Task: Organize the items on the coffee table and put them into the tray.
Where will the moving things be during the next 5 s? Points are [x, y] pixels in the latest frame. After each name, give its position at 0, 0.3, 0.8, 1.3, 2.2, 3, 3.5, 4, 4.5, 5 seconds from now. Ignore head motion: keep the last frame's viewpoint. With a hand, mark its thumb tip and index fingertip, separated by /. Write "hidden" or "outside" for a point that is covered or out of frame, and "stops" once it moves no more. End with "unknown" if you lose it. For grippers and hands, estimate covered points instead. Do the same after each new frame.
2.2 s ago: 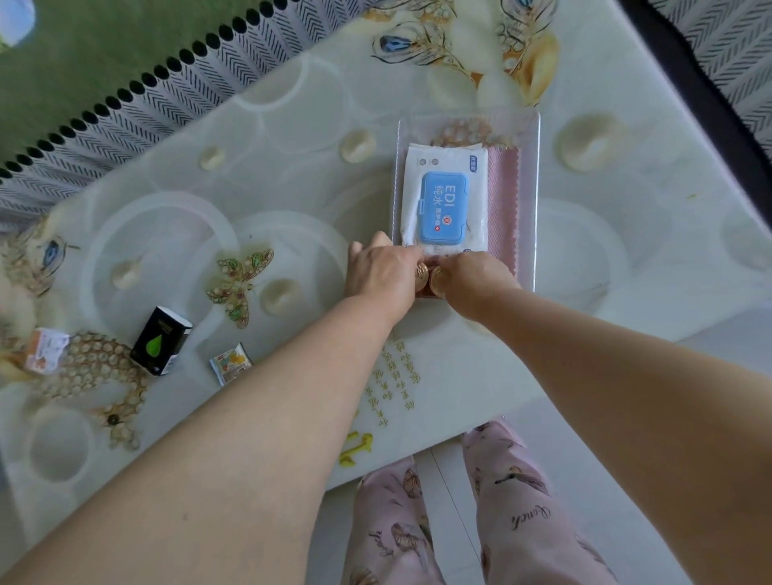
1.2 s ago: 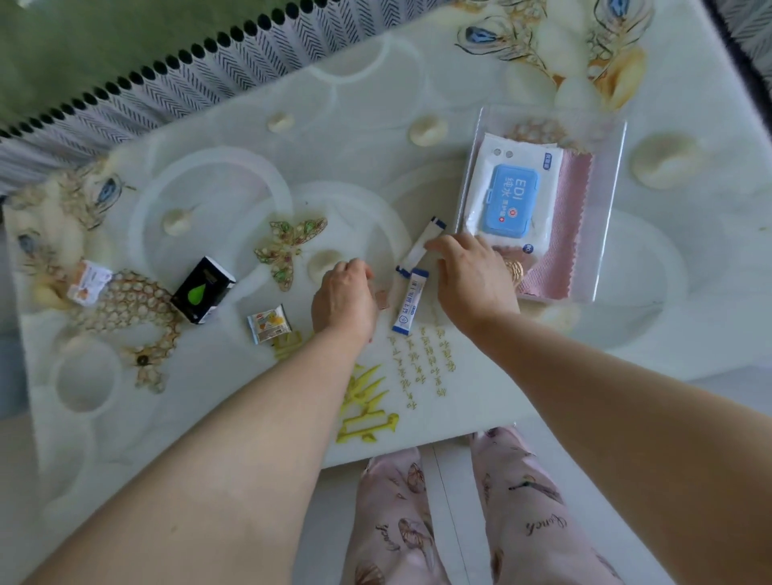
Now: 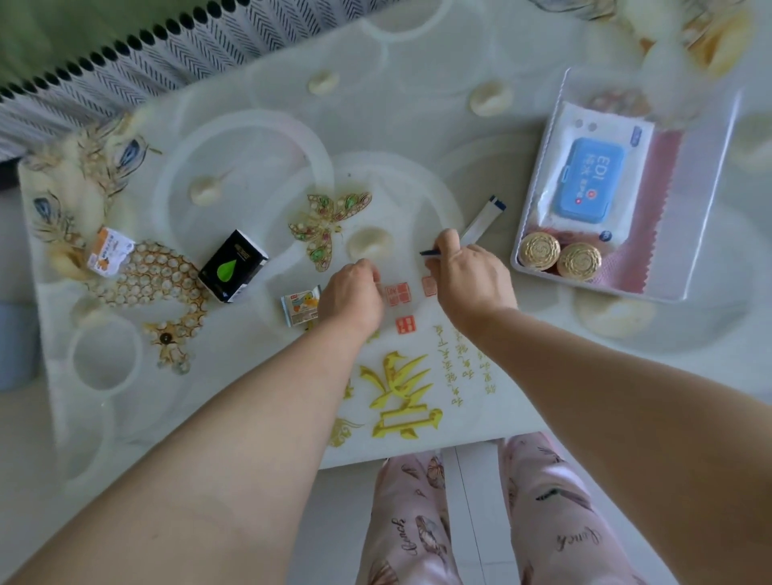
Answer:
white and blue stick sachet: [434, 256] [515, 181] [564, 239] [552, 244] [619, 235] [585, 238] [588, 218] [602, 240] stops
white and blue stick sachet: [481, 223] [481, 223] [488, 222] [483, 223] [589, 211] [564, 229] [544, 225] stops
left hand: [367, 281]/[373, 269] [425, 249]/[424, 244] [460, 244]/[453, 228] [461, 245]/[456, 245] [553, 198]/[559, 193] [527, 207]/[550, 178] [474, 219]/[496, 182] [399, 262]/[416, 222] [306, 311]/[314, 279] [213, 300]/[202, 276]
right hand: [431, 251]/[443, 249] [520, 179]/[520, 177] [590, 207]/[581, 181] [584, 195]/[568, 193] [660, 222]/[637, 217] [628, 241]/[610, 212] [616, 235]/[594, 185] [516, 235]/[482, 205] [399, 276]/[370, 261] [304, 307]/[291, 279]

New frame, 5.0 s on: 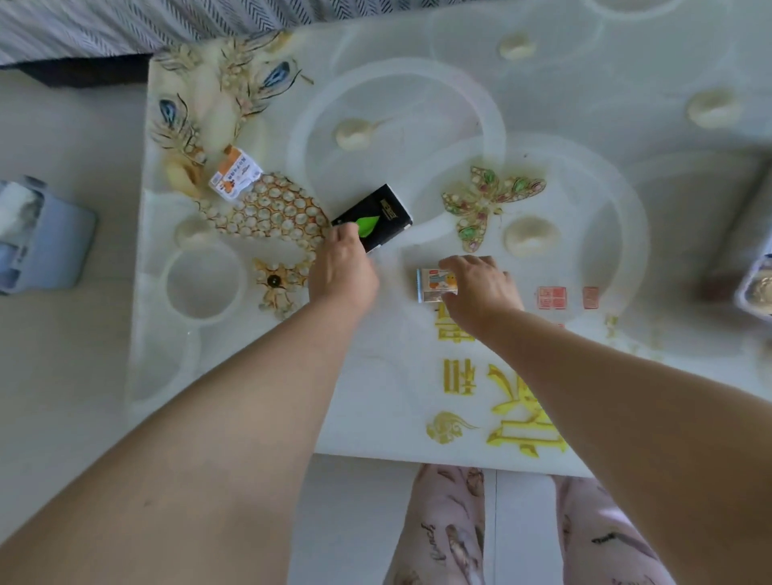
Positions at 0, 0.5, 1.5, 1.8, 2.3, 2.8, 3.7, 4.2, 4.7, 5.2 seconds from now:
clear plastic tray: [755, 259] [755, 259] [755, 259] [755, 259] [755, 259] [755, 259] outside [693, 214] [492, 215] [390, 220]
black tissue pack with green leaf: [373, 218] [387, 229] [634, 202] outside outside [436, 197] stops
small square yellow-patterned packet: [435, 285] [440, 289] outside outside outside outside hidden hidden hidden hidden
left hand: [361, 253]/[352, 224] [370, 246]/[346, 224] [673, 217]/[645, 191] outside outside outside [759, 255]/[732, 247] [616, 249]/[597, 243] [415, 277]/[400, 270] [308, 284]/[301, 279]
right hand: [455, 286]/[442, 252] [459, 289]/[445, 266] outside outside outside outside outside outside [567, 280]/[552, 232] [434, 279]/[428, 233]

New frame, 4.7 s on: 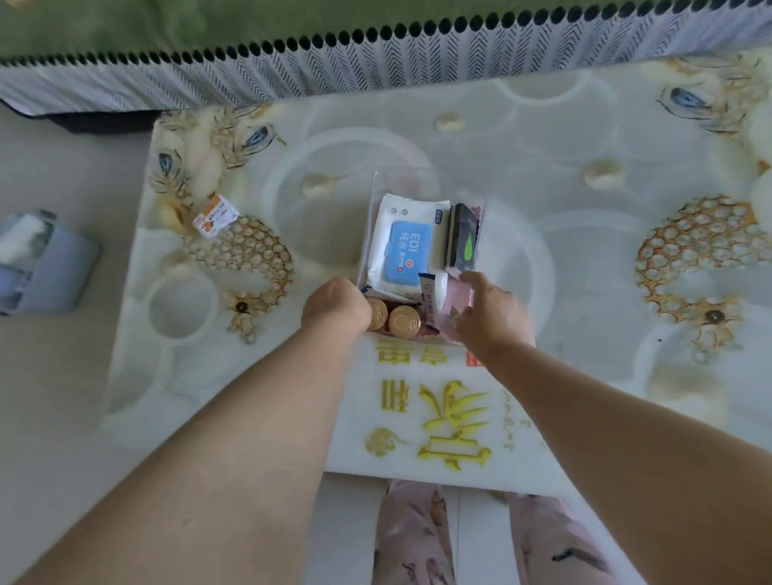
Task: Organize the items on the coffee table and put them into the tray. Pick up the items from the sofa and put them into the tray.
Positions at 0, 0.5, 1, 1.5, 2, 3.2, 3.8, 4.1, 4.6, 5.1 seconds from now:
clear plastic tray: [423, 256] [331, 258] stops
white and orange packet: [215, 216] [215, 216] [215, 216] [215, 209] [235, 216] [354, 287] [365, 291] [364, 294] [364, 294] hidden
left hand: [348, 306]/[340, 300] [262, 309]/[258, 305] [217, 252]/[208, 229] [225, 226]/[205, 199] [234, 230]/[207, 210] [358, 268]/[346, 268] [331, 280]/[326, 281] [317, 283]/[327, 274] [310, 295]/[332, 301] [435, 262]/[447, 294]
right hand: [467, 311]/[459, 271] [362, 307]/[361, 269] [305, 266]/[293, 237] [319, 271]/[294, 239] [317, 273]/[295, 238] [394, 271]/[362, 260] [395, 297]/[375, 304] [397, 304]/[371, 309] [439, 312]/[421, 317] [622, 308]/[566, 298]

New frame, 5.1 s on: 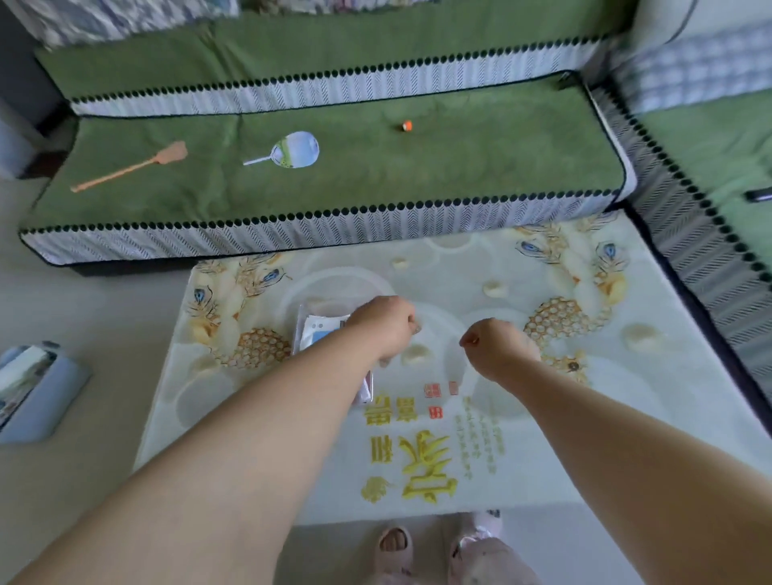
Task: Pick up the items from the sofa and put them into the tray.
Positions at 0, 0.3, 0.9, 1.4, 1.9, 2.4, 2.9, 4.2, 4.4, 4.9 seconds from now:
left hand: [401, 325]/[408, 337] [452, 311]/[461, 321] outside outside outside outside outside outside outside outside
right hand: [479, 340]/[459, 340] [545, 367]/[521, 362] outside outside outside outside outside outside outside outside

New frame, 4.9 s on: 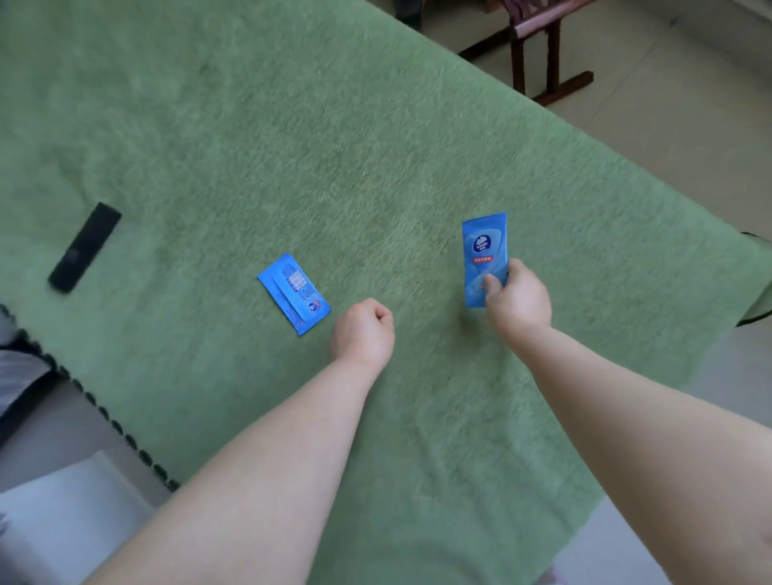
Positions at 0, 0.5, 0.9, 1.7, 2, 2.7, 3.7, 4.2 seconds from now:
blue wet wipe sachet: [485, 258] [396, 298] [396, 300] [281, 387] [172, 477] outside outside outside
blue wet wipe sachet: [294, 293] [296, 289] [296, 284] [228, 390] [108, 476] outside outside outside
left hand: [381, 315]/[390, 321] [301, 306]/[275, 316] [319, 296]/[289, 302] [198, 421]/[200, 411] [68, 535]/[65, 522] outside outside outside
right hand: [492, 272]/[499, 281] [413, 315]/[426, 303] [415, 319]/[424, 314] [281, 417]/[282, 408] [155, 529]/[168, 510] outside outside outside

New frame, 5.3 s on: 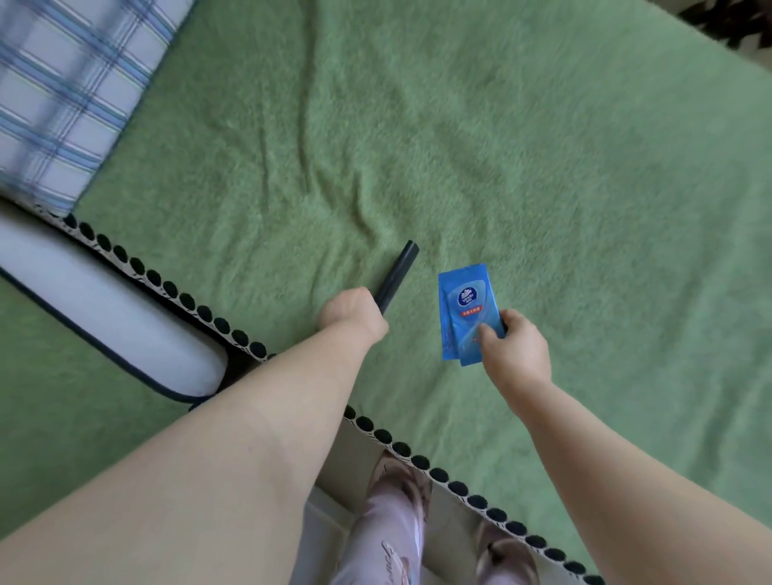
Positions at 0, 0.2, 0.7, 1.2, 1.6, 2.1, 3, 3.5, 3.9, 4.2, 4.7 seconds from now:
blue wet wipe sachet: [472, 314] [473, 316] [489, 423] outside outside outside outside outside outside outside outside
blue wet wipe sachet: [448, 317] [446, 326] [487, 532] outside outside hidden hidden hidden outside outside outside
flat black bar-shaped case: [394, 277] [386, 280] [339, 424] outside outside hidden hidden hidden outside outside outside
left hand: [375, 319]/[361, 307] [368, 313]/[350, 310] [317, 466]/[305, 467] outside outside unknown
right hand: [486, 327]/[483, 330] [487, 330]/[485, 332] [522, 443]/[512, 443] outside outside outside outside outside outside outside outside

